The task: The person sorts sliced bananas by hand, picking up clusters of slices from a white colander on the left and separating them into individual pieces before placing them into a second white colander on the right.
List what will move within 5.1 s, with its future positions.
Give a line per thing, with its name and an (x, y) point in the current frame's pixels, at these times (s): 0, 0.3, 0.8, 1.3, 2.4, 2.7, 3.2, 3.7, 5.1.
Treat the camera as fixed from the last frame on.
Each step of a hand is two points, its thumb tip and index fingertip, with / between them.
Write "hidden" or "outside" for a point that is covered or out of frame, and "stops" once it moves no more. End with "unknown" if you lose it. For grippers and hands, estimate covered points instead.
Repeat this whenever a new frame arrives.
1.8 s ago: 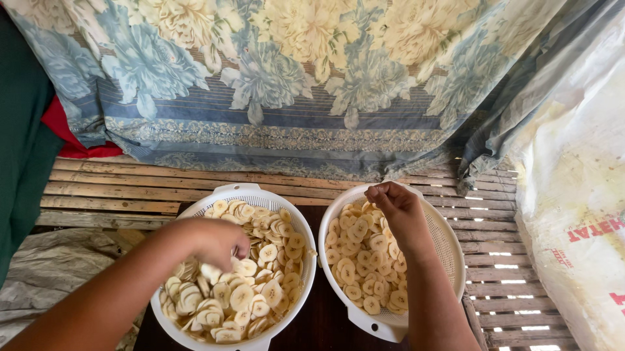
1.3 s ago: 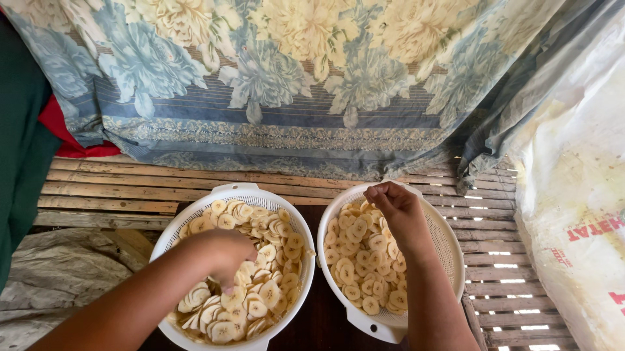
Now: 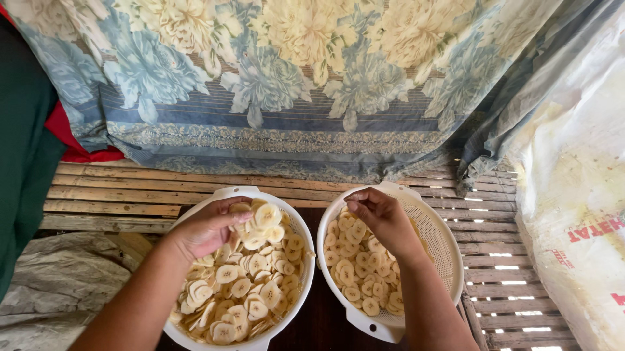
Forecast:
cluster of banana slices: (258, 224) (306, 203) (330, 192) (343, 206) (342, 201) (339, 199) (339, 208) (340, 208) (332, 198)
left hand: (249, 216)/(257, 209) (290, 198)/(308, 190) (317, 187)/(329, 184) (337, 202)/(341, 192) (335, 200)/(344, 190) (333, 198)/(335, 181) (352, 217)/(346, 189) (344, 207)/(340, 190) (331, 198)/(328, 181)
right hand: (351, 207)/(346, 202) (344, 210)/(338, 194) (388, 192)/(380, 192) (361, 204)/(360, 181) (354, 208)/(349, 201) (395, 191)/(393, 196) (355, 205)/(355, 193) (385, 187)/(380, 185) (356, 201)/(353, 192)

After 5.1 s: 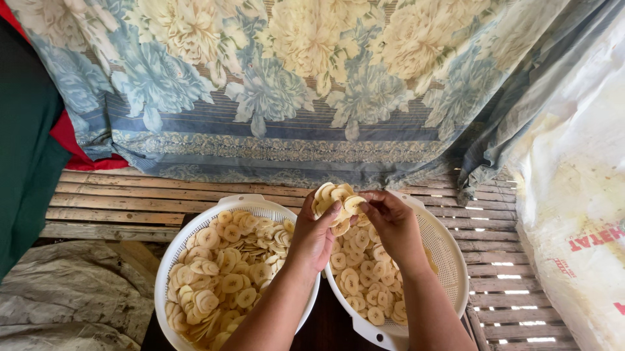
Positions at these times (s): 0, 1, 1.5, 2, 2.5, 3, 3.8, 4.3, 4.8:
left hand: (337, 204)/(333, 187) (340, 205)/(330, 186) (345, 208)/(335, 189) (344, 209)/(334, 189) (343, 207)/(342, 194) (347, 221)/(345, 192) (338, 210)/(342, 194) (331, 205)/(342, 190) (341, 210)/(345, 190)
right hand: (361, 207)/(358, 198) (352, 215)/(352, 201) (358, 211)/(356, 207) (394, 193)/(385, 202) (386, 199)/(379, 205) (360, 215)/(362, 203) (389, 202)/(380, 209) (355, 218)/(352, 206) (381, 199)/(375, 202)

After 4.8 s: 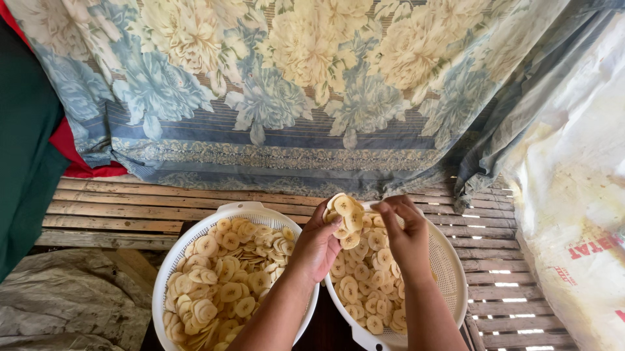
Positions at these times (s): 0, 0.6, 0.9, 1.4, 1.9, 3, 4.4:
left hand: (339, 217)/(343, 198) (343, 218)/(345, 199) (334, 214)/(331, 192) (342, 223)/(338, 195) (332, 213)/(343, 196) (335, 228)/(339, 195) (338, 219)/(338, 193)
right hand: (379, 206)/(373, 209) (376, 206)/(377, 209) (396, 205)/(399, 203) (366, 215)/(361, 204) (348, 236)/(350, 211) (378, 213)/(384, 206) (353, 230)/(353, 213)

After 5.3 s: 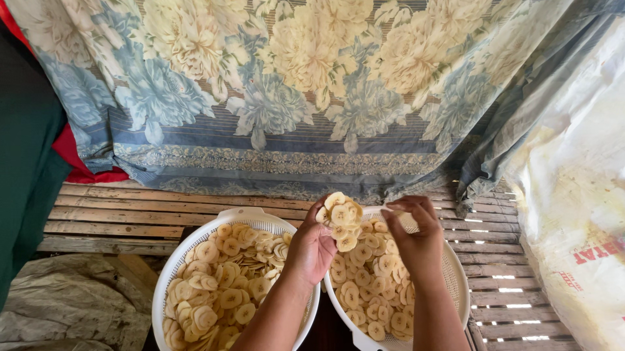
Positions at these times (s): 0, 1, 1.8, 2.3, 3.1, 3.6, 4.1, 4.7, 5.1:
cluster of banana slices: (341, 218) (332, 210) (345, 221) (340, 219) (341, 221) (319, 208) (320, 208) (333, 219) (344, 233)
left hand: (328, 228)/(333, 194) (323, 223)/(323, 190) (344, 225)/(339, 197) (342, 223)/(333, 198) (343, 221)/(337, 200) (320, 208)/(314, 192) (321, 208)/(315, 192) (335, 216)/(332, 199) (352, 229)/(349, 211)
right hand: (384, 214)/(388, 210) (378, 216)/(377, 224) (379, 208)/(377, 200) (383, 212)/(377, 215) (377, 211)/(378, 206) (336, 245)/(335, 238) (331, 251)/(333, 242) (382, 208)/(377, 214) (357, 224)/(359, 210)

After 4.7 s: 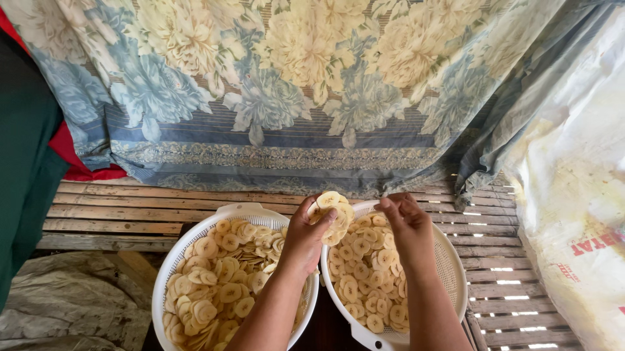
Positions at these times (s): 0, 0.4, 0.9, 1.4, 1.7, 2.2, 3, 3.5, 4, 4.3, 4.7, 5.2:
cluster of banana slices: (332, 214) (343, 228) (342, 219) (340, 211) (342, 216) (343, 214) (343, 218) (332, 210) stops
left hand: (334, 211)/(331, 194) (351, 224)/(348, 207) (327, 209)/(333, 197) (339, 232)/(337, 194) (342, 234)/(337, 193) (347, 224)/(336, 188) (346, 227)/(337, 192) (339, 218)/(326, 187) (340, 217)/(323, 187) (325, 206)/(324, 187) (320, 206)/(323, 187) (316, 206)/(322, 187)
right hand: (381, 204)/(376, 210) (356, 220)/(357, 205) (360, 218)/(364, 212) (345, 230)/(346, 212) (353, 219)/(353, 211) (354, 220)/(360, 208) (369, 213)/(369, 212) (345, 224)/(350, 209) (371, 208)/(370, 214) (373, 209)/(370, 210) (338, 234)/(338, 216) (374, 205)/(368, 205)

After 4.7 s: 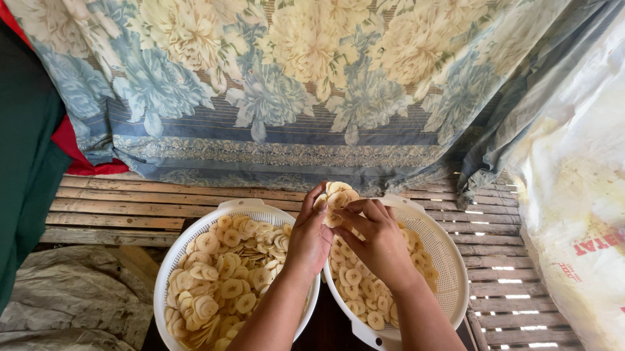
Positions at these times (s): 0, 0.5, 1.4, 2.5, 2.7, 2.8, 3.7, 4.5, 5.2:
left hand: (322, 203)/(325, 184) (319, 203)/(325, 184) (332, 214)/(320, 179) (340, 218)/(324, 184) (338, 218)/(323, 184) (342, 218)/(327, 183) (341, 215)/(331, 182) (331, 207)/(334, 199) (349, 217)/(350, 207)
right hand: (341, 232)/(340, 214) (377, 204)/(371, 203) (361, 218)/(363, 213) (369, 210)/(367, 201) (382, 204)/(378, 206) (368, 211)/(369, 205) (373, 222)/(367, 211) (357, 220)/(356, 213) (360, 207)/(366, 201)

